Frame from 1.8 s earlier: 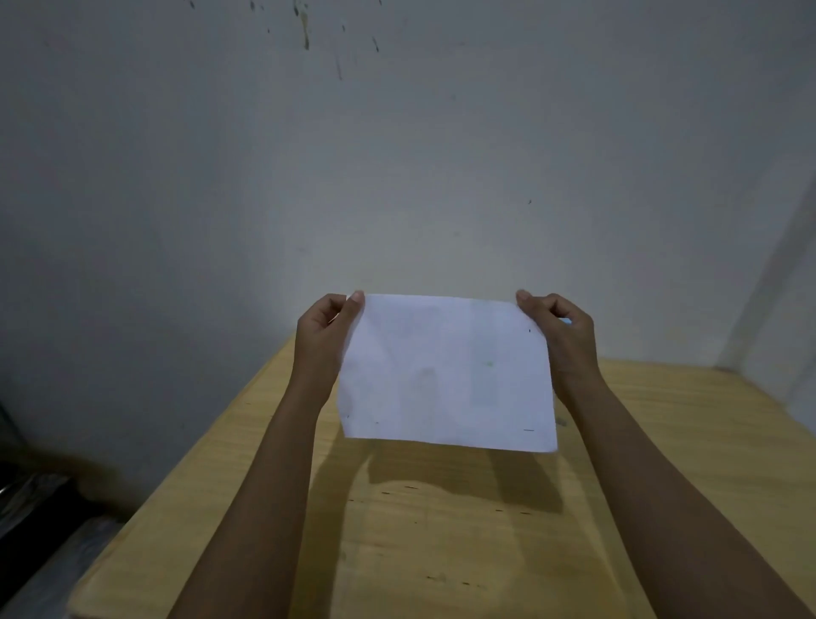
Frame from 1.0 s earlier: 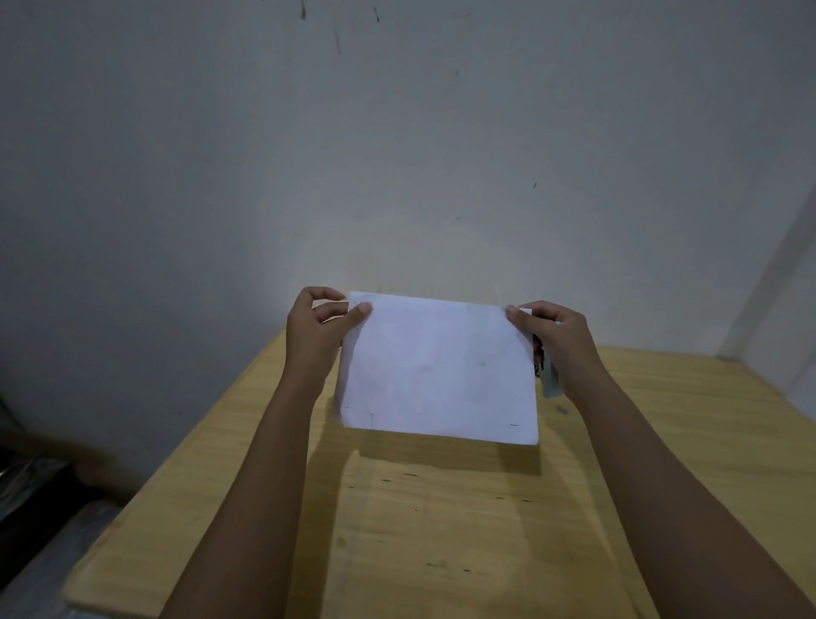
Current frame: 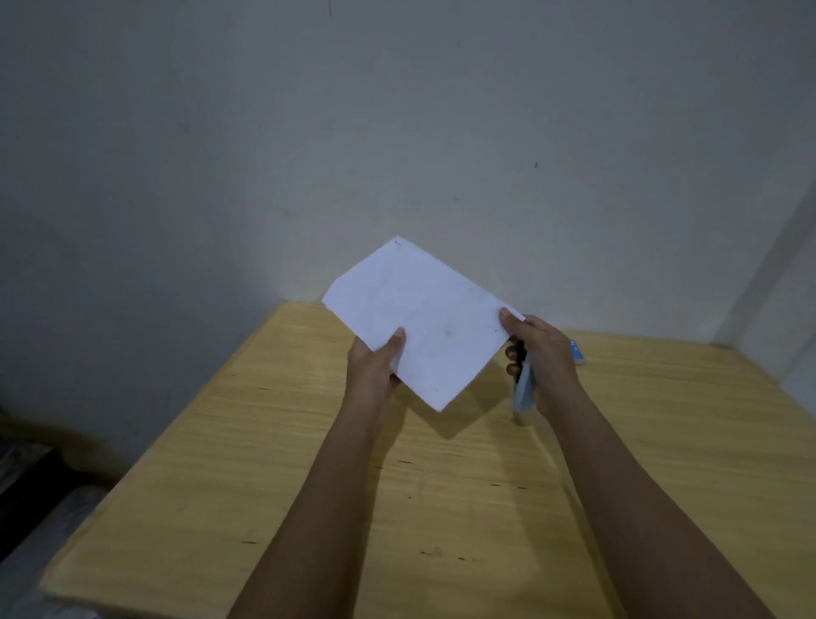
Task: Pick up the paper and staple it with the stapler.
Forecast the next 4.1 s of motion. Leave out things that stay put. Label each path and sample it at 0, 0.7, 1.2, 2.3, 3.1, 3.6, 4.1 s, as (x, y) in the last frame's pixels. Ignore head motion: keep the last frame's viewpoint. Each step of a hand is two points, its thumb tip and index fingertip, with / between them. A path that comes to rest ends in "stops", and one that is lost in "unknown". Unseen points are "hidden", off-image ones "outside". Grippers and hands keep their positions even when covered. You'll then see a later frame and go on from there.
white paper sheets: (422, 320) (436, 293) (415, 303) (417, 277) (436, 277) (437, 280) (434, 284)
light blue stapler: (524, 384) (514, 403) (526, 367) (485, 380) (495, 381) stops
left hand: (403, 330)/(395, 311) (421, 346)/(412, 322) (404, 337)/(389, 315) (408, 334)/(371, 295) (420, 339)/(386, 296) (428, 341)/(396, 298) (421, 341)/(388, 298)
right hand: (499, 313)/(503, 327) (481, 345)/(484, 344) (539, 328)/(528, 335) (476, 336)/(460, 351) (490, 327)/(474, 349) (493, 323)/(487, 348) (496, 320)/(478, 357)

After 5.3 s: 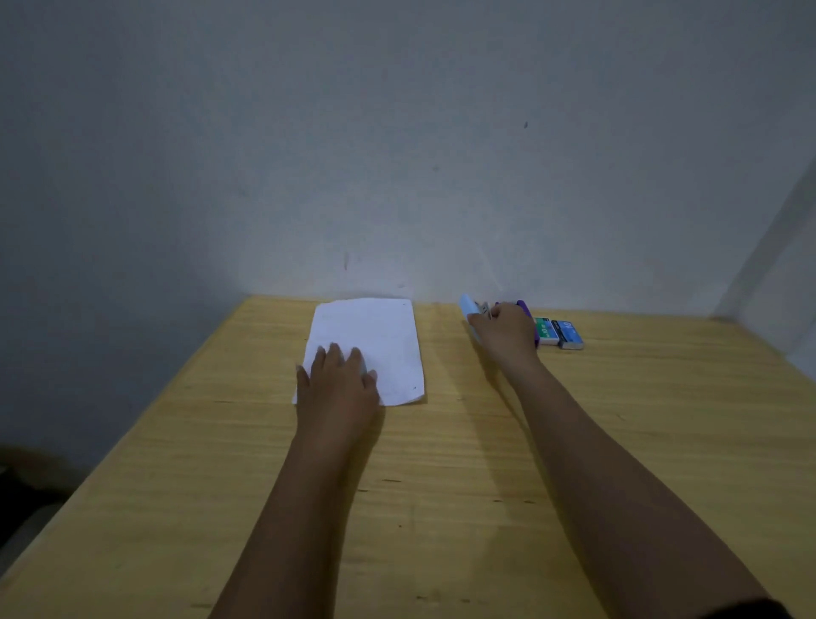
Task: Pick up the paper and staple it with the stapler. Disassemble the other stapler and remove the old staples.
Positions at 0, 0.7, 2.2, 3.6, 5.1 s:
white paper sheets: (365, 348) (346, 342) (340, 345) stops
purple stapler: (525, 314) (525, 314) (483, 323) (494, 341) (433, 346)
left hand: (366, 367)/(355, 348) (371, 360)/(347, 331) (466, 321)/(473, 319) (459, 330)/(463, 325) (408, 331)/(423, 329)
right hand: (475, 315)/(488, 326) (468, 307)/(481, 307) (494, 354)/(493, 301) (505, 264)/(494, 259) (499, 345)/(510, 330)

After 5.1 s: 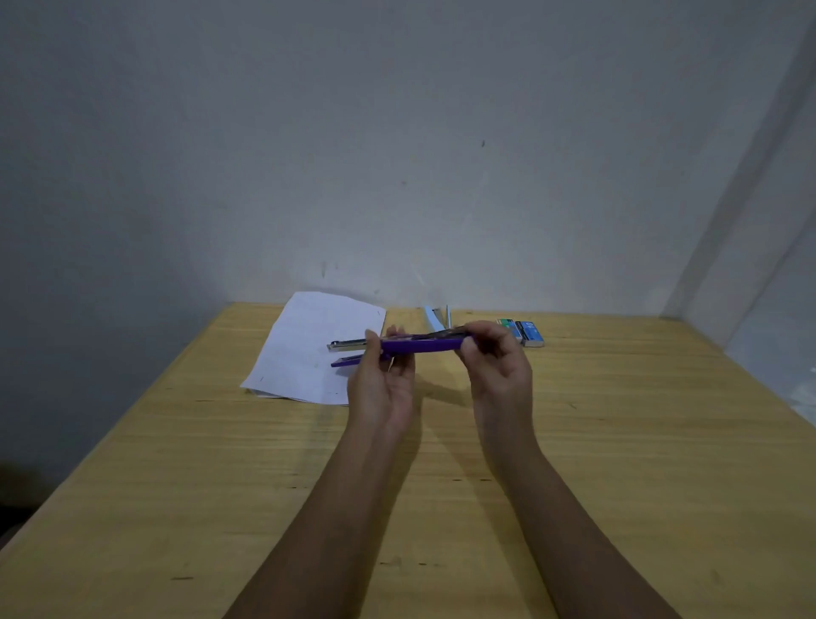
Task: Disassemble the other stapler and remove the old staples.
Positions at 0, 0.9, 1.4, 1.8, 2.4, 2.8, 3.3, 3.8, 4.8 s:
purple stapler: (402, 345) (464, 404) (537, 379) (458, 377) (404, 385) (404, 388) (406, 402) (405, 398) (417, 381)
blue staple box: (529, 333) (529, 333) (529, 333) (529, 333) (529, 333) (529, 333) (529, 333) (531, 333) (541, 375)
left hand: (377, 330)/(391, 329) (493, 381)/(500, 383) (507, 376)/(524, 343) (465, 344)/(463, 340) (392, 336)/(397, 373) (387, 352)/(388, 365) (388, 353)/(386, 345) (411, 366)/(395, 334) (491, 366)/(484, 332)
right hand: (456, 339)/(466, 326) (530, 352)/(502, 333) (531, 356)/(513, 331) (538, 357)/(532, 358) (505, 379)/(506, 377) (497, 386)/(487, 372) (494, 381)/(487, 366) (533, 344)/(536, 326) (564, 386)/(545, 369)

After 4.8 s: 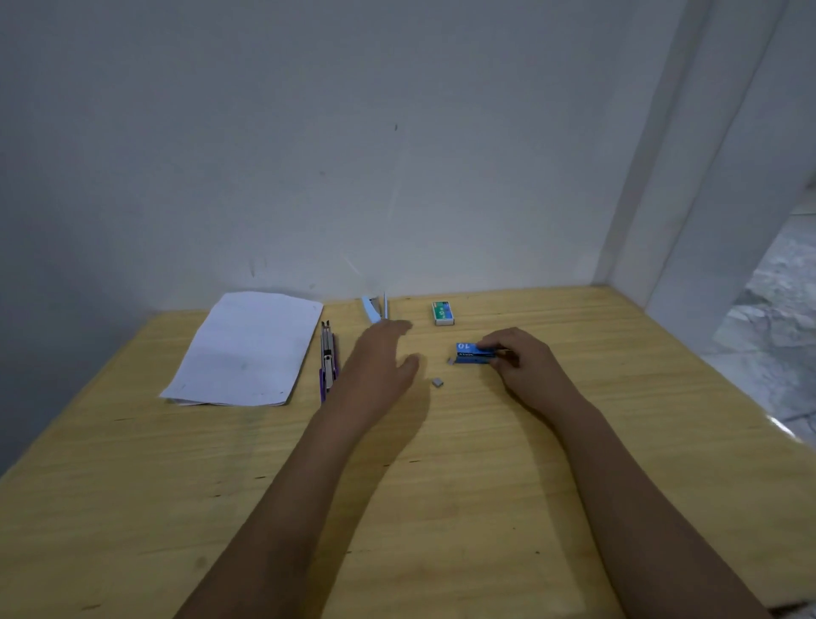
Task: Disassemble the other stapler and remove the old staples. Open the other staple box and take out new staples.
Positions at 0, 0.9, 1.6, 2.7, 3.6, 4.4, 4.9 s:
blue staple box: (474, 352) (447, 353) (454, 357) (435, 358) (459, 355) stops
left hand: (418, 348)/(411, 316) (439, 358)/(438, 338) (442, 362)/(440, 341) (441, 362)/(436, 341) (440, 361)/(438, 340) (438, 354)/(434, 339) (430, 356)/(433, 341)
right hand: (495, 360)/(477, 346) (458, 356)/(463, 352) (465, 361)/(456, 343) (434, 355)/(439, 356) (462, 330)/(459, 327) (455, 363)/(454, 343) (446, 364)/(446, 347)

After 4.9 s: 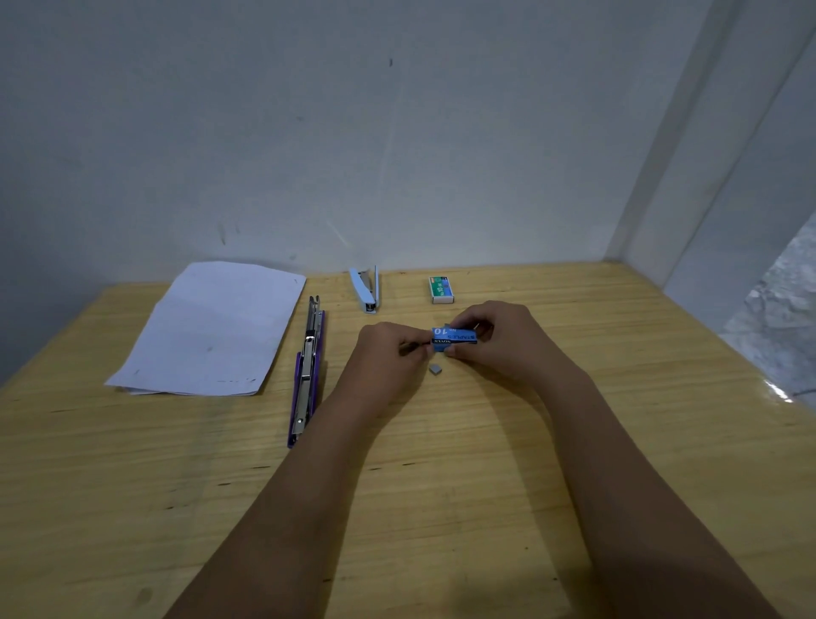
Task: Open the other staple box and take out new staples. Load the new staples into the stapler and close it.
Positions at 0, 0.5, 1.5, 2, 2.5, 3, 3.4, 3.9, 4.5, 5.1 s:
purple stapler: (306, 370) (306, 370) (306, 370) (306, 370) (306, 370) (306, 370) (306, 370) (312, 355) (331, 312) (349, 322)
blue staple box: (454, 338) (469, 322) (468, 290) (468, 288) (458, 285) stops
longer strip of staples: hidden hidden (452, 326) (452, 326) (452, 326) (452, 326) (453, 328) (450, 316) (448, 282) (410, 312)
left hand: (427, 340)/(430, 322) (421, 331)/(420, 310) (422, 331)/(419, 320) (423, 331)/(421, 329) (424, 331)/(420, 325) (425, 332)/(421, 330) (427, 335)/(425, 329) (329, 343)/(295, 334) (356, 303)/(361, 293) (379, 319)/(389, 298)
right hand: (445, 348)/(446, 329) (464, 330)/(466, 314) (461, 303)/(476, 269) (456, 301)/(464, 272) (448, 296)/(458, 268) (466, 296)/(476, 275) (449, 324)/(450, 314) (449, 315)/(448, 311) (455, 287)/(452, 275) (422, 318)/(414, 309)

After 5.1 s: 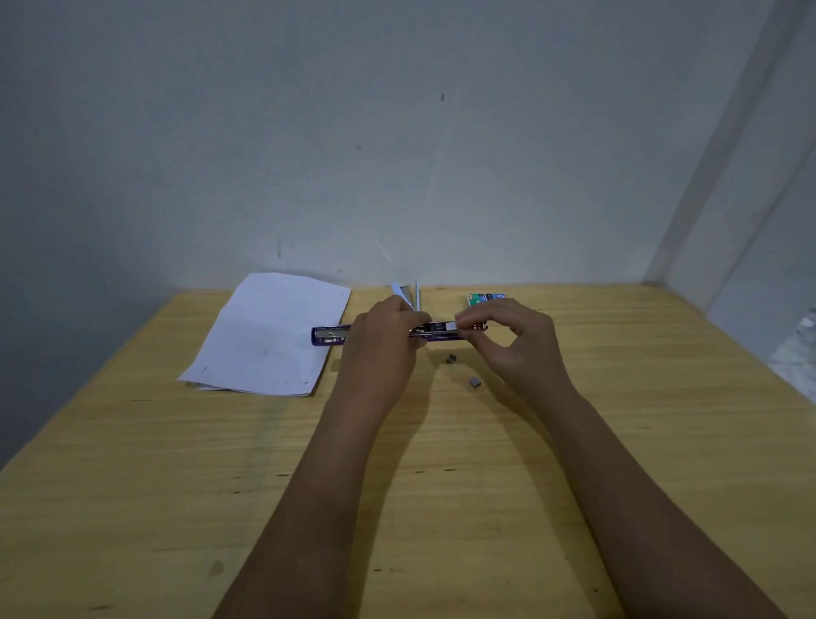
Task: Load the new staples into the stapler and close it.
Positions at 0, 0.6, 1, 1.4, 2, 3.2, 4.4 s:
purple stapler: (399, 333) (402, 334) (402, 335) (401, 335) (408, 328) (466, 307) (443, 309)
left hand: (424, 332)/(433, 312) (426, 334)/(438, 317) (427, 334)/(438, 318) (429, 335)/(439, 320) (431, 328)/(437, 309) (413, 298)/(395, 274) (439, 291)/(424, 286)
right hand: (464, 332)/(457, 324) (465, 333)/(457, 326) (465, 332)/(459, 327) (465, 334)/(458, 330) (496, 301)/(481, 296) (533, 318)/(524, 308) (433, 344)/(447, 272)

